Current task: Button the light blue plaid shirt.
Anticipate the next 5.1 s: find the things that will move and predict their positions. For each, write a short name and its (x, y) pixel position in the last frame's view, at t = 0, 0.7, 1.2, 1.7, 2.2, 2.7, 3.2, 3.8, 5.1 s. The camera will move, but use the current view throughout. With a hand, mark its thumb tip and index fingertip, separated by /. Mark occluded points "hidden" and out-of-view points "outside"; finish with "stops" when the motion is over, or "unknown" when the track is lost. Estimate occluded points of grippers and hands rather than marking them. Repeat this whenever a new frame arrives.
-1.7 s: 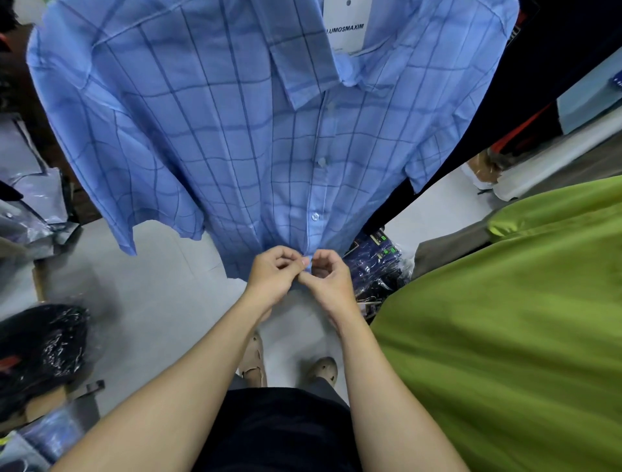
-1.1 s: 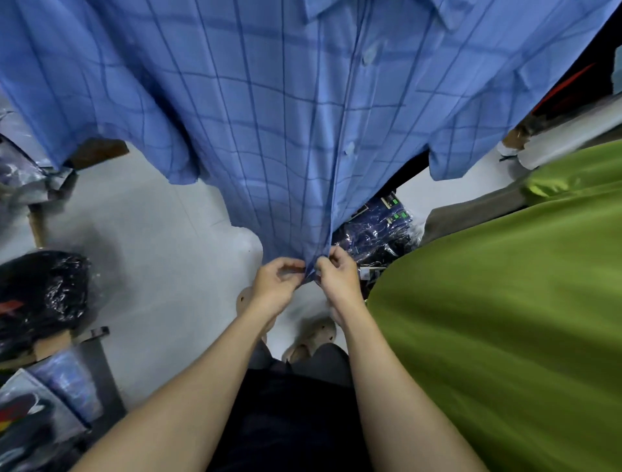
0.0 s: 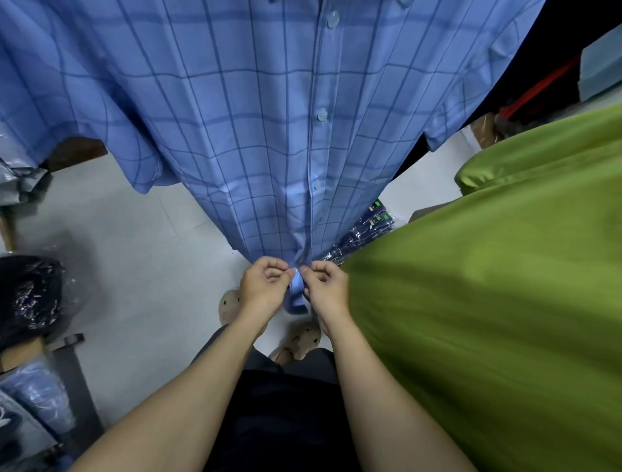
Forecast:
light blue plaid shirt on hanger: (287, 107) (284, 103) (283, 102) (282, 104) (278, 100) (279, 101) (275, 99) (273, 68) (287, 61)
left hand: (292, 271)/(286, 270) (285, 270)/(286, 268) (285, 270)/(284, 266) (279, 269)/(284, 266) (288, 263)/(283, 267) (289, 266)/(285, 264) (289, 257)/(285, 248) (273, 220)/(274, 215) outside
right hand: (299, 268)/(304, 272) (294, 270)/(297, 267) (294, 275)/(292, 269) (291, 276)/(291, 269) (293, 273)/(299, 266) (297, 268)/(303, 260) (294, 262)/(293, 252) (315, 213)/(312, 211) outside

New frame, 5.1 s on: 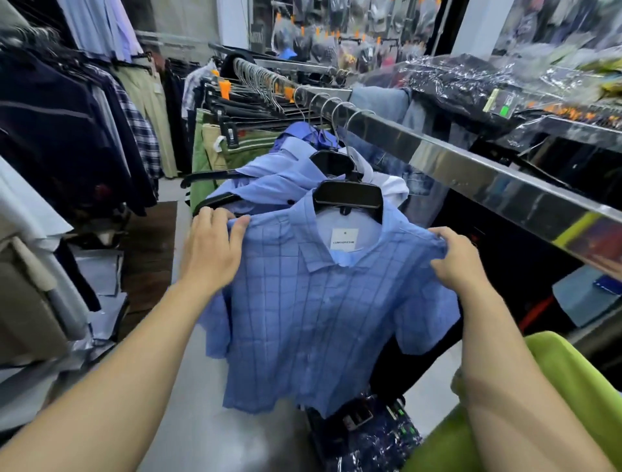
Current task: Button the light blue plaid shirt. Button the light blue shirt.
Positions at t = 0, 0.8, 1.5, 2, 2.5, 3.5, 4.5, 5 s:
light blue plaid shirt on hanger: (316, 297) (300, 300) (310, 339) outside outside (504, 413) stops
light blue shirt with black buttons: (282, 185) (282, 185) (282, 185) (282, 185) (282, 185) (292, 268) (284, 275) (301, 267)
left hand: (243, 218)/(232, 227) (187, 240)/(196, 218) (299, 219)/(319, 222) (407, 313)/(425, 315) (400, 282)/(413, 286) (244, 202)/(249, 208) (261, 194)/(250, 175) (282, 177)/(265, 181)
right hand: (439, 264)/(424, 238) (445, 265)/(450, 239) (367, 193)/(384, 206) outside outside (328, 169)/(351, 159) (348, 191)/(353, 189) (380, 223)/(372, 201)

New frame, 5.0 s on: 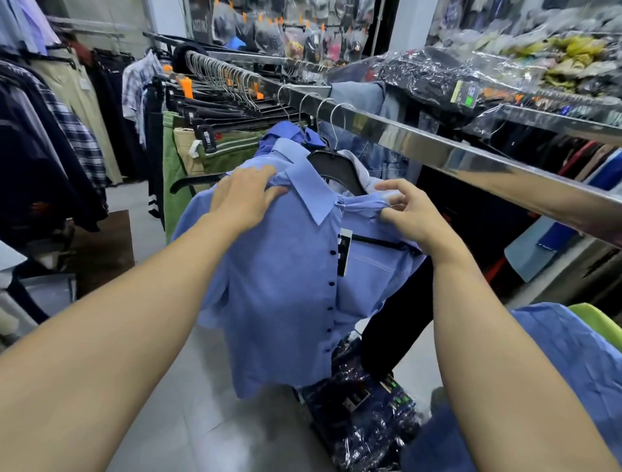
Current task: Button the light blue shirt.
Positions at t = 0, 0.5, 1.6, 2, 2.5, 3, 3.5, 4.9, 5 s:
light blue shirt with black buttons: (306, 268) (291, 262) (306, 278) (304, 265) (310, 270) (307, 277) (303, 278) (308, 250) (305, 247)
left hand: (284, 182)/(266, 187) (280, 179)/(264, 185) (270, 198)/(273, 190) (301, 172)/(294, 184) (254, 197)/(258, 206) (205, 243)/(214, 237) (154, 219)/(166, 214) (318, 243)/(310, 253) (314, 238)/(308, 252)
right hand: (383, 217)/(373, 197) (366, 254)/(386, 225) (365, 274)/(370, 283) (364, 192)/(363, 196) (402, 224)/(394, 203) (409, 243)/(411, 238) (432, 231)/(426, 233) (344, 264)/(342, 263) (343, 265)/(342, 264)

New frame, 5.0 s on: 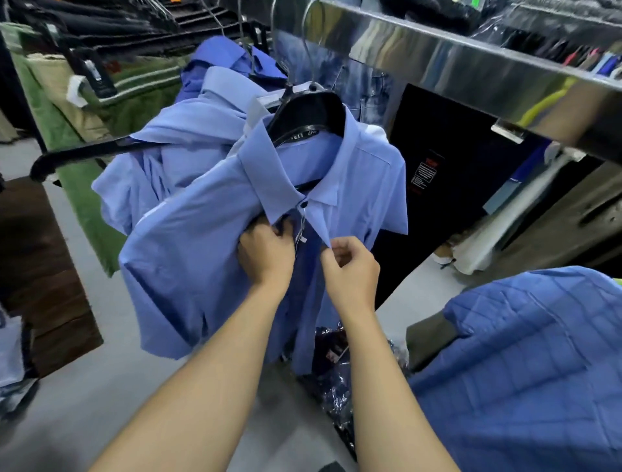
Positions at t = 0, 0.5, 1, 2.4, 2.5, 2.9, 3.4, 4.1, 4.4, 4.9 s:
light blue shirt with black buttons: (277, 238) (274, 245) (276, 256) (287, 259) (288, 260) (279, 253) (281, 250) stops
left hand: (285, 217)/(280, 234) (273, 227)/(273, 243) (273, 269)/(276, 272) (290, 268)/(297, 285) (292, 271)/(299, 285) (289, 310)/(289, 302) (294, 303)/(299, 298) (296, 304)/(298, 302) (290, 305)/(293, 302) (284, 302)/(295, 304)
right hand: (328, 249)/(326, 250) (300, 262)/(301, 264) (290, 266)/(287, 271) (299, 286)/(295, 281) (293, 298)/(297, 284) (299, 305)/(298, 294) (303, 312)/(301, 310) (305, 308)/(302, 310) (302, 307)/(297, 311) (298, 306)/(297, 304)

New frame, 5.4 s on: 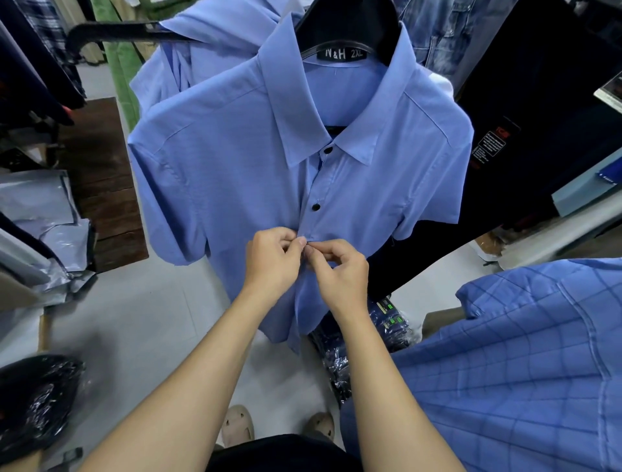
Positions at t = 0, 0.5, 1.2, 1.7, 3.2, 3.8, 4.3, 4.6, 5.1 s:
light blue shirt with black buttons: (299, 187) (303, 190) (301, 191) (301, 190) (302, 191) (303, 192) (303, 191) (302, 195) (300, 203)
left hand: (299, 238)/(300, 249) (310, 247)/(305, 252) (291, 275)/(287, 276) (286, 278)/(289, 275) (291, 286)/(295, 283) (299, 280)/(300, 280) (305, 281)/(300, 281) (295, 292)/(293, 295) (275, 326)/(279, 317)
right hand: (311, 249)/(307, 249) (298, 268)/(304, 261) (305, 288)/(306, 286) (312, 287)/(310, 283) (303, 289)/(303, 285) (305, 288)/(313, 279) (305, 293)/(307, 284) (298, 311)/(298, 304) (297, 318)/(294, 313)

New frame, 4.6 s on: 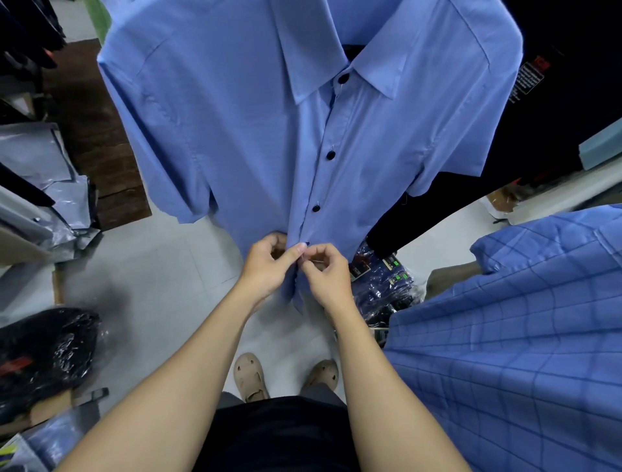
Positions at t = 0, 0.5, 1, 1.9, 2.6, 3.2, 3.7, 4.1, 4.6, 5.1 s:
light blue shirt with black buttons: (309, 138) (306, 148) (308, 148) (309, 149) (307, 145) (305, 145) (305, 146) (302, 145) (310, 173) (298, 204)
left hand: (302, 245)/(300, 248) (282, 280)/(285, 271) (284, 280)/(284, 276) (290, 271)/(295, 273) (293, 272)/(292, 278) (287, 272)/(289, 283) (297, 266)/(291, 278) (295, 269)/(295, 271) (297, 284)/(294, 282) (275, 326)/(271, 321)
right hand: (305, 264)/(305, 258) (303, 272)/(300, 267) (304, 281)/(307, 280) (303, 279)/(297, 281) (301, 276)/(294, 278) (299, 276)/(299, 276) (300, 276)/(301, 270) (302, 275)/(300, 270) (292, 293)/(285, 292) (282, 340)/(288, 334)

